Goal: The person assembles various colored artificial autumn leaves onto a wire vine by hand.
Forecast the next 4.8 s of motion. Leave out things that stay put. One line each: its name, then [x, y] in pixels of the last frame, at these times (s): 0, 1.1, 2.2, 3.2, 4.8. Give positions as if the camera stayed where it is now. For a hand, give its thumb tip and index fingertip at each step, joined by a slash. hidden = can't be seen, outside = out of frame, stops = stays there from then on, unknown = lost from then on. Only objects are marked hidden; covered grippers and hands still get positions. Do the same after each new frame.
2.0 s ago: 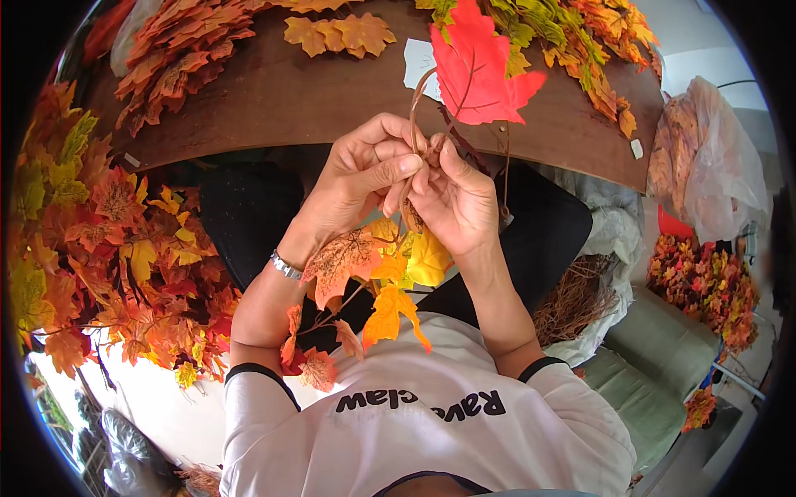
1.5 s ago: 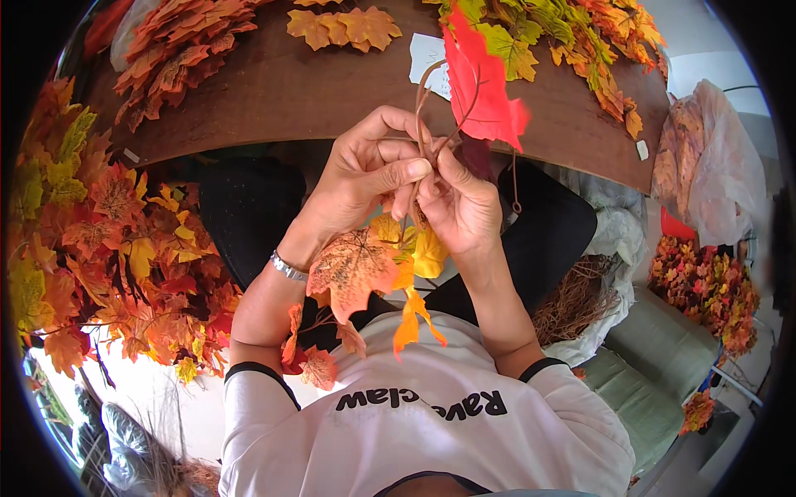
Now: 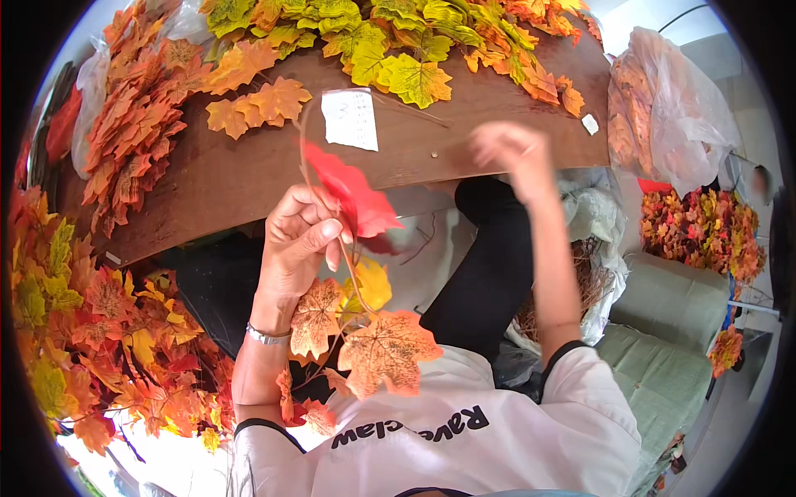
wire vine with autumn leaves: [354, 283] [366, 270] [364, 281] [342, 287] [350, 280]
red and maroon leaf sprig: [354, 199] [357, 187] hidden [318, 285] [308, 288]
orange leaf sprig: hidden [551, 91] [323, 180] [328, 223] [255, 167]
left hand: [338, 225]/[334, 212] [346, 224]/[340, 217] [340, 233]/[326, 209] [298, 235]/[287, 219] [311, 222]/[300, 213]
right hand: [484, 148]/[475, 140] [575, 98]/[566, 79] [354, 193]/[341, 213] [359, 225]/[333, 218] [327, 182]/[319, 200]

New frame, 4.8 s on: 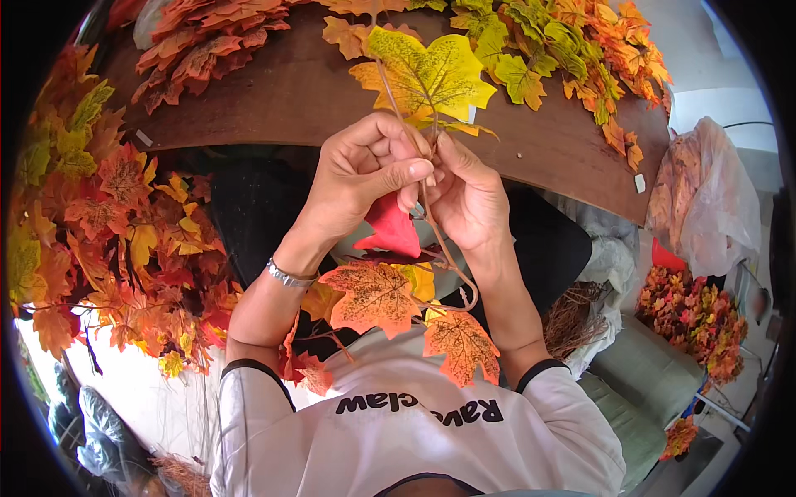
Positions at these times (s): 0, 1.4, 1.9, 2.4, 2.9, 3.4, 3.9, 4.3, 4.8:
wire vine with autumn leaves: [438, 236] [447, 239] [441, 232] [412, 211] [377, 237] [262, 297] [341, 297] [170, 336] [246, 344]
red and maroon leaf sprig: [392, 230] [403, 236] [390, 220] [383, 240] [388, 277] [301, 321] [216, 375] [176, 400] [158, 443]
orange leaf sprig: [386, 89] hidden hidden [371, 207] [362, 245] [289, 288] [238, 319] [209, 337] hidden
yellow-green leaf sprig: [433, 75] [453, 118] [456, 150] [444, 138] [412, 180] [240, 269] [161, 357] [130, 402] [115, 438]
left hand: [423, 165]/[412, 153] [436, 174]/[430, 153] [420, 150]/[417, 126] [366, 101]/[368, 92] [332, 147]/[322, 151] [256, 375]/[259, 376] [367, 319]/[375, 311] [140, 457]/[135, 451] [243, 385]/[245, 373]
right hand: [449, 135]/[430, 149] [458, 169]/[443, 159] [443, 169]/[442, 146] [441, 185]/[430, 185] [444, 171]/[425, 159] [335, 5]/[333, 13] outside outside outside

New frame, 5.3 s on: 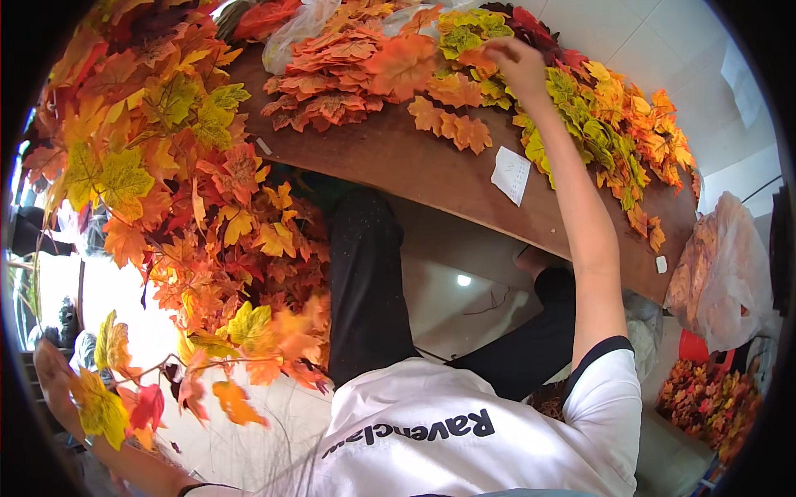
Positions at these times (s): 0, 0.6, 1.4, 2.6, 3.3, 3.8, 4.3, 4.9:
wire vine with autumn leaves: [174, 363] [401, 322] [416, 320] [437, 294] [465, 265] [461, 260] [452, 267] [440, 260]
red and maroon leaf sprig: [147, 408] [351, 364] hidden [389, 357] [426, 336] [424, 329] [419, 332] [394, 335]
orange leaf sprig: hidden [393, 328] [412, 320] [430, 304] [448, 288] [444, 283] [440, 288] [415, 287]
yellow-green leaf sprig: [106, 379] [444, 326] [449, 314] [488, 290] [498, 259] [494, 255] [485, 262] [458, 253]
salmon veined leaf sprig: [423, 62] [390, 54] [373, 31] [594, 164] [525, 166] [496, 166] [495, 196] [479, 189]
left hand: [66, 368]/[57, 350] [468, 289]/[469, 286] [490, 297]/[487, 294] [502, 252]/[499, 248] [491, 211]/[486, 206] [487, 207]/[479, 202] [478, 202]/[475, 191] [457, 184]/[451, 174]
right hand: [495, 49]/[491, 43] [413, 7]/[413, 2] [414, 6]/[410, 9] [603, 181]/[598, 172] [518, 199]/[502, 184] [506, 199]/[491, 185] [495, 213]/[496, 188] [503, 185]/[493, 171]

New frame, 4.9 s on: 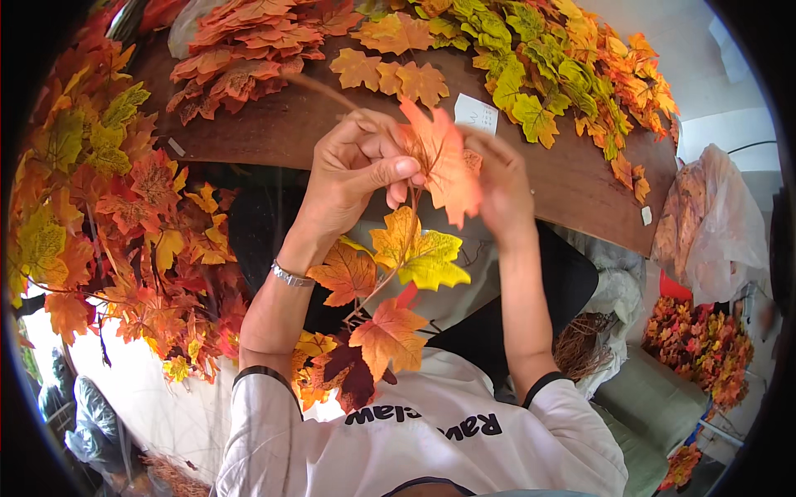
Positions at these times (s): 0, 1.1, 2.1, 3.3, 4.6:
wire vine with autumn leaves: [398, 263] [402, 264] [409, 263] [219, 372] [346, 291]
red and maroon leaf sprig: [354, 370] [356, 365] [357, 370] [281, 398] [312, 355]
yellow-green leaf sprig: [420, 251] [425, 246] [427, 263] hidden [312, 345]
salmon veined leaf sprig: [442, 159] [458, 184] [394, 220] hidden [378, 248]
small orange leaf sprig: [371, 72] [476, 157] [456, 143] hidden [451, 196]
salmon veined leaf sprig: hidden hidden hidden [326, 5] outside
left hand: [409, 157]/[400, 143] [425, 158]/[423, 154] [428, 164]/[425, 150] [197, 359]/[183, 343] [425, 194]/[420, 189]
right hand: [472, 144]/[457, 127] [487, 154]/[475, 122] [457, 159]/[437, 156] outside outside

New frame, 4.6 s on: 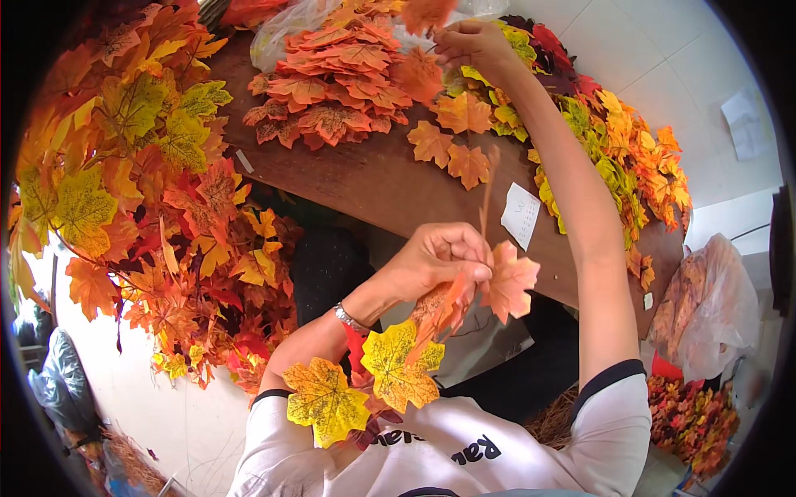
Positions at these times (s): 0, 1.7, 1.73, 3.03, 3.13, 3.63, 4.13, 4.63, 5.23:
wire vine with autumn leaves: [404, 342] [389, 311] [390, 310] [389, 316] [389, 315] [387, 314] [388, 315] [386, 322] [374, 324]
red and maroon leaf sprig: [363, 391] [370, 398] [371, 398] [368, 402] [368, 401] [368, 401] [370, 405] [364, 410] [361, 411]
yellow-green leaf sprig: [364, 383] [353, 353] [353, 353] [350, 356] [350, 356] [347, 355] [351, 355] [349, 357] [329, 366]
salmon veined leaf sprig: [438, 311] [377, 273] [378, 273] [377, 268] [377, 268] [374, 273] [379, 277] [392, 301] [367, 294]
small orange leaf sprig: [507, 281] hidden hidden hidden hidden [429, 245] hidden hidden [444, 257]
salmon veined leaf sprig: [423, 47] [413, 153] [414, 153] [412, 162] [412, 163] [418, 163] [417, 179] [418, 206] [410, 192]
left hand: [485, 274]/[481, 269] [417, 194]/[403, 194] [417, 195]/[404, 194] [417, 197]/[408, 181] [414, 197]/[405, 181] [404, 194]/[400, 179] [401, 208]/[403, 189] [410, 230]/[416, 202] [394, 235]/[402, 210]
right hand: [443, 34]/[436, 38] [442, 173]/[426, 175] [443, 172]/[427, 176] [441, 175]/[430, 189] [440, 176]/[430, 190] [435, 202]/[423, 191] [480, 201]/[480, 175] [453, 219]/[448, 209] [544, 151]/[533, 147]

